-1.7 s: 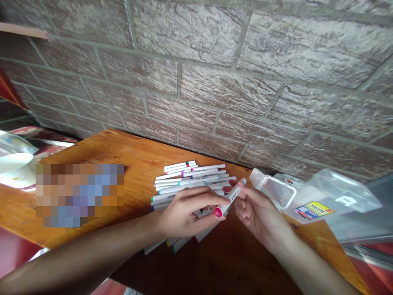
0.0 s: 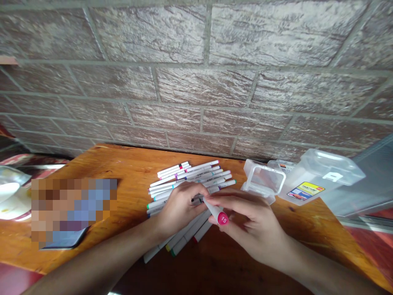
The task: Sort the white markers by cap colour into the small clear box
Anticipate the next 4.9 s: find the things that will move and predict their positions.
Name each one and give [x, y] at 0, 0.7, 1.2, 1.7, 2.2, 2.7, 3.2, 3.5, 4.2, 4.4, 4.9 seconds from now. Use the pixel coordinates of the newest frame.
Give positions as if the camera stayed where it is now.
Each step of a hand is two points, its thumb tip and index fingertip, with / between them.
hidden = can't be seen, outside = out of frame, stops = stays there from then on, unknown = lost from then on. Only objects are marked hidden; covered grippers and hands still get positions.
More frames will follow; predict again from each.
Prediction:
white marker with pink-red caps: [214, 209] [227, 185] [208, 197] [204, 192] [206, 194] [230, 177] [215, 206] [215, 206] [236, 182] [233, 177] [235, 182]
left hand: [209, 199]/[207, 201] [213, 202]/[208, 198] [213, 214]/[214, 204] [210, 208]/[200, 200] [210, 212]/[200, 203] [208, 196]/[203, 194] [207, 196]/[206, 196] [208, 200]/[204, 201] [212, 201]/[211, 195] [205, 192]/[210, 182] [201, 183]/[207, 181]
right hand: [213, 217]/[202, 203] [227, 188]/[222, 183] [210, 190]/[211, 202] [218, 193]/[211, 190] [215, 187]/[208, 193] [238, 174]/[234, 169] [219, 216]/[211, 200] [219, 215]/[207, 199] [246, 179]/[248, 165] [248, 171]/[245, 161] [253, 187]/[244, 179]

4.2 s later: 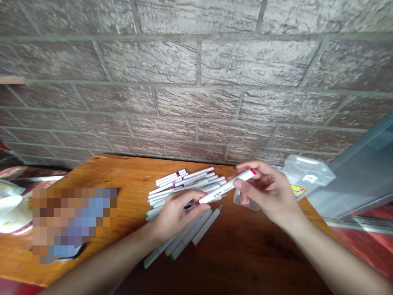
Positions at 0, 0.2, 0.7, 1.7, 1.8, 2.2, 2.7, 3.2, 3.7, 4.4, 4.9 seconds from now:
white marker with pink-red caps: [227, 187] [224, 183] [227, 186] [293, 212] [300, 209] [305, 218] [301, 210] [297, 223] [295, 224] [294, 223] [275, 217]
small clear plastic box: [247, 194] [247, 194] [247, 194] [247, 194] [247, 194] [247, 194] [271, 189] [278, 198] [275, 200] [271, 199] [269, 197]
left hand: [207, 205]/[206, 200] [201, 197]/[205, 188] [196, 189]/[202, 187] [240, 195]/[236, 187] [243, 198]/[237, 183] [240, 197]/[236, 186] [241, 197]/[240, 199] [247, 217]/[245, 217] [248, 222]/[244, 222] [249, 223]/[245, 222] [255, 225]/[250, 224]
right hand: [234, 184]/[236, 171] [236, 177]/[234, 168] [242, 191]/[234, 184] [328, 232]/[318, 220] [333, 231]/[325, 215] [334, 238]/[327, 223] [327, 230]/[322, 217] [333, 251]/[324, 240] [335, 260]/[327, 241] [327, 248]/[320, 237] [285, 227]/[278, 219]

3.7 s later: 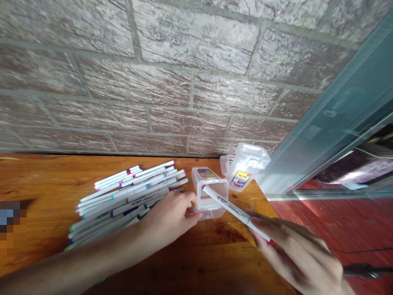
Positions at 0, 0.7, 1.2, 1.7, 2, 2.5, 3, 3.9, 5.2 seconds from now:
white marker with pink-red caps: [233, 210] [233, 209] [217, 205] [207, 205] [206, 203] [204, 201] stops
left hand: [199, 214]/[196, 214] [199, 214]/[197, 214] [204, 216]/[201, 215] [197, 215]/[197, 216] [198, 214]/[198, 215] [199, 214]/[200, 214] [202, 217]/[200, 216] [134, 181]/[133, 188] [137, 221]/[128, 222]
right hand: [264, 236]/[253, 222] [257, 227]/[250, 219] [224, 215]/[220, 207] [203, 214]/[206, 209] [204, 210]/[206, 207] [208, 206]/[207, 207] [212, 210]/[208, 202] [153, 236]/[150, 242] [160, 239]/[152, 230]

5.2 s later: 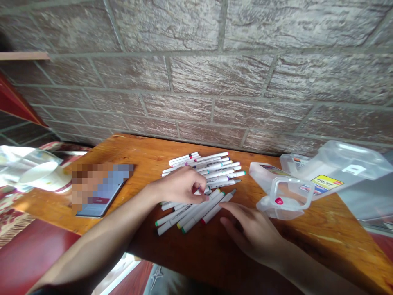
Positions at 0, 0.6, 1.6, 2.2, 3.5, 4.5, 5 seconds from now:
white marker with black caps: hidden hidden [218, 164] [219, 180] [214, 176] [208, 162] [212, 167]
small clear plastic box: [282, 188] [282, 188] [282, 188] [282, 188] [282, 188] [282, 188] [278, 179]
left hand: [206, 198]/[199, 196] [205, 202]/[196, 203] [198, 151]/[199, 154] [197, 167]/[204, 171] [196, 168]/[201, 172] [190, 161]/[193, 160] [191, 163]/[195, 163]
right hand: [226, 219]/[217, 209] [226, 220]/[216, 212] [229, 169]/[222, 168] [230, 181]/[231, 179] [239, 178]/[232, 178] [290, 204]/[282, 177] [289, 190]/[283, 164]

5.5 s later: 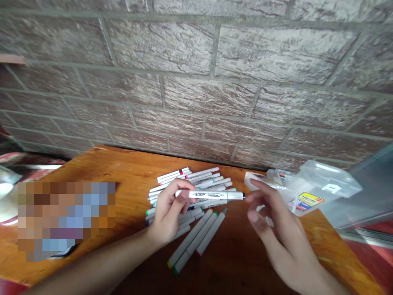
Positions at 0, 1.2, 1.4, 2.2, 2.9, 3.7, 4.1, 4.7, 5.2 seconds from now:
white marker with black caps: [212, 195] [216, 196] [215, 196] [216, 188] [217, 189] [219, 194] [215, 190] [216, 191] [217, 193]
left hand: [187, 189]/[192, 191] [203, 190]/[199, 195] [198, 186]/[200, 194] [194, 182]/[203, 183] [195, 184]/[202, 184] [198, 194]/[201, 188] [191, 184]/[201, 183] [199, 186]/[201, 187] [203, 191]/[202, 190]
right hand: [252, 212]/[249, 186] [229, 194]/[226, 196] [233, 191]/[227, 195] [241, 184]/[233, 184] [237, 188]/[230, 189] [235, 195]/[232, 189] [240, 187]/[231, 185] [235, 191]/[229, 189] [229, 194]/[228, 189]

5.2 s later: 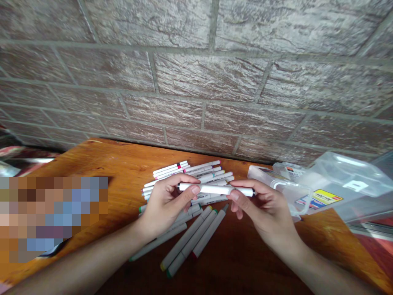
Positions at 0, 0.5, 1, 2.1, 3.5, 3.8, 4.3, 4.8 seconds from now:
left hand: [200, 187]/[199, 186] [190, 176]/[198, 177] [183, 173]/[196, 174] [194, 182]/[199, 177] [201, 191]/[200, 185] [196, 184]/[198, 181] [186, 177]/[195, 175] [182, 176]/[194, 175]
right hand: [230, 192]/[229, 185] [243, 182]/[234, 180] [249, 180]/[238, 178] [240, 185]/[234, 180] [235, 192]/[235, 186] [237, 189]/[236, 187] [248, 181]/[238, 178] [249, 179]/[238, 176]

